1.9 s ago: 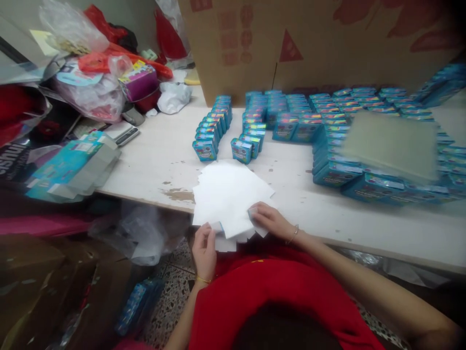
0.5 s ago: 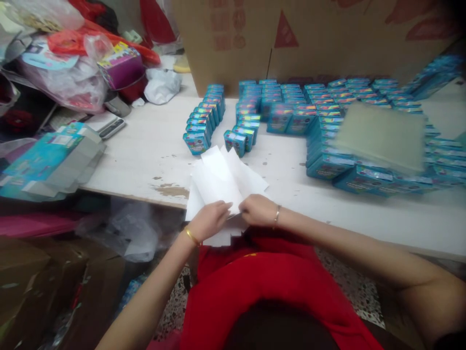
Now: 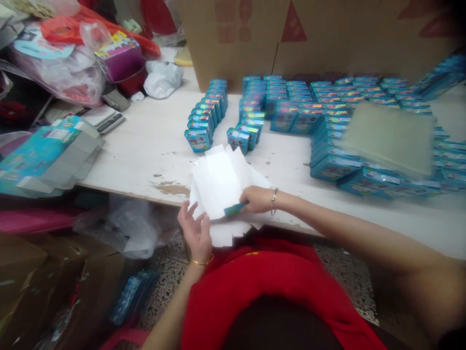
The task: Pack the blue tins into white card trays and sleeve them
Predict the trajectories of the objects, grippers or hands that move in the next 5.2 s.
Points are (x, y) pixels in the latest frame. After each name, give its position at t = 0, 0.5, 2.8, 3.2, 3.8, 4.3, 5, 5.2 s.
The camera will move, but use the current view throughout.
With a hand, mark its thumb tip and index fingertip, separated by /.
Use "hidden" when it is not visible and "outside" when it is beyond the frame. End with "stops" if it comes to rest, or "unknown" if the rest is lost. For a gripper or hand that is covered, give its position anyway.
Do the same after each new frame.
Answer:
white and blue card tray: (221, 183) (225, 182) (217, 167) (228, 184) (226, 181) (228, 183) (228, 183) (233, 182)
left hand: (209, 218)/(191, 203) (231, 216)/(216, 198) (252, 229)/(236, 207) (217, 209)/(221, 205) (226, 208)/(226, 194) (223, 203)/(218, 203) (236, 206)/(233, 204) (242, 205)/(239, 201)
right hand: (243, 211)/(248, 214) (240, 208)/(230, 197) unknown

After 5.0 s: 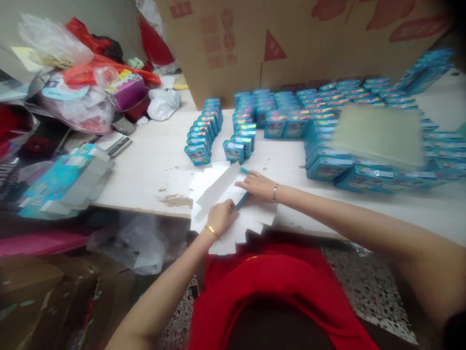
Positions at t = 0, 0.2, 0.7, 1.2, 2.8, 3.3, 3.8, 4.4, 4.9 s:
white and blue card tray: (227, 192) (230, 191) (230, 200) (227, 206) (229, 188) (231, 189) (229, 191) (234, 193) (236, 192)
left hand: (236, 213)/(233, 212) (241, 212)/(238, 209) (216, 235)/(230, 228) (205, 237)/(223, 224) (235, 212)/(217, 198) (229, 213)/(216, 199) (234, 216)/(210, 197) (238, 193)/(234, 196) (223, 207)/(227, 206)
right hand: (247, 193)/(238, 187) (252, 201)/(241, 194) (230, 235)/(236, 230) (235, 226)/(237, 227) (238, 205)/(235, 193) (242, 218)/(238, 218) (246, 214)/(244, 218) (256, 197)/(249, 191) (252, 203)/(250, 206)

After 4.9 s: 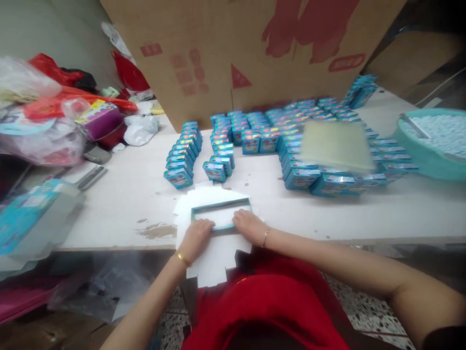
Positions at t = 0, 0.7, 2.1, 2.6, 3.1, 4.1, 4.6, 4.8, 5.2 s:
white and blue card tray: (221, 215) (215, 206) (292, 226) (288, 222) (286, 224) stops
bunch of three blue tins: (301, 176) (301, 176) (279, 165) (269, 169) (299, 194) (282, 198) stops
left hand: (209, 233)/(213, 231) (223, 223)/(226, 227) (282, 182)/(280, 150) (274, 178)/(257, 146) (294, 211)/(304, 177) (274, 156)/(275, 136) (271, 150)/(275, 120) stops
right hand: (238, 224)/(236, 227) (241, 218)/(252, 199) (312, 227)/(310, 207) (304, 222)/(303, 202) (303, 222)/(302, 201) stops

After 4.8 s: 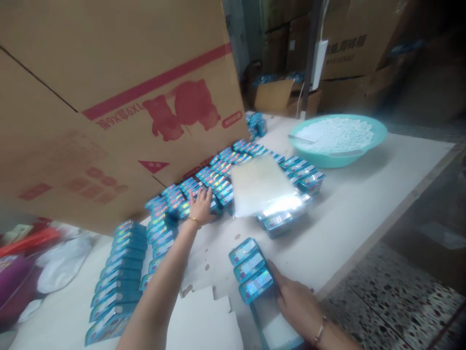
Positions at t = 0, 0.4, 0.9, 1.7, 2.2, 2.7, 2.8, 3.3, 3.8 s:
white and blue card tray: (269, 310) (269, 310) (270, 310) (264, 302) (264, 294) (267, 310) (265, 306) (262, 307) (260, 308)
bunch of three blue tins: (250, 270) (249, 268) (251, 262) (249, 253) (252, 254) (255, 264) (252, 261) (250, 267) (248, 261)
bunch of three blue tins: (208, 206) (208, 208) outside (295, 339) (280, 313) (274, 329) (272, 325) (267, 323) (263, 324)
left hand: (216, 213)/(210, 187) (219, 214)/(208, 186) outside/(181, 333) outside/(293, 301) (292, 346)/(281, 283) (269, 285)/(254, 244) (264, 278)/(257, 245) (243, 273)/(243, 249) (243, 202)/(241, 202)
right hand: (286, 294)/(269, 260) (283, 291)/(270, 258) (283, 292)/(269, 261) (282, 295)/(270, 264) (286, 299)/(273, 265) (291, 266)/(282, 257) (277, 205)/(277, 202) (261, 191)/(261, 191) (250, 189)/(251, 194)

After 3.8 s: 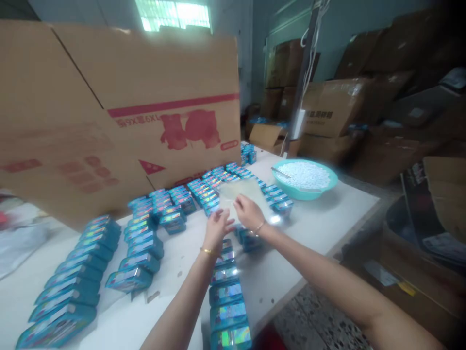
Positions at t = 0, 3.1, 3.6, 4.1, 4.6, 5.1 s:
white and blue card tray: (228, 303) hidden (222, 341) hidden outside outside
bunch of three blue tins: (224, 262) hidden (225, 273) hidden outside outside
bunch of three blue tins: (229, 317) hidden outside hidden outside outside
clear plastic sleeve: (237, 199) (272, 280) (258, 284) outside (131, 349) outside
right hand: (236, 202)/(236, 207) (254, 322)/(250, 318) (264, 337)/(248, 325) outside outside outside

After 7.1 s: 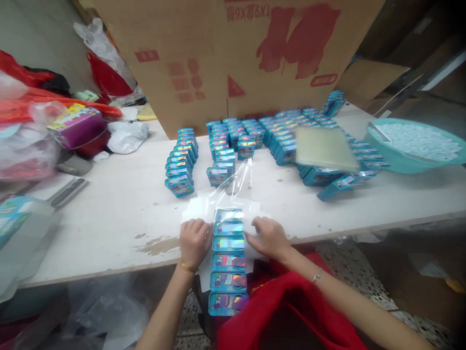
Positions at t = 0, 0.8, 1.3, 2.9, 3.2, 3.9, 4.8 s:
white and blue card tray: (229, 266) (229, 266) (229, 266) (229, 266) (221, 263) (219, 217) (243, 217)
bunch of three blue tins: (229, 230) (229, 230) (229, 230) (229, 230) (215, 229) (213, 194) (227, 201)
bunch of three blue tins: (229, 283) (229, 283) (229, 283) (229, 283) (226, 277) (221, 221) (257, 218)
clear plastic sleeve: (232, 196) (225, 193) (225, 192) (223, 244) (216, 248) (216, 210) (240, 209)
left hand: (210, 227)/(209, 235) (209, 227)/(209, 231) (211, 227)/(209, 231) (208, 275)/(209, 284) (203, 282)/(205, 287) (217, 247)/(217, 247) (271, 245)/(270, 257)
right hand: (247, 230)/(252, 228) (243, 225)/(245, 221) (243, 224)/(245, 221) (251, 267)/(257, 273) unknown

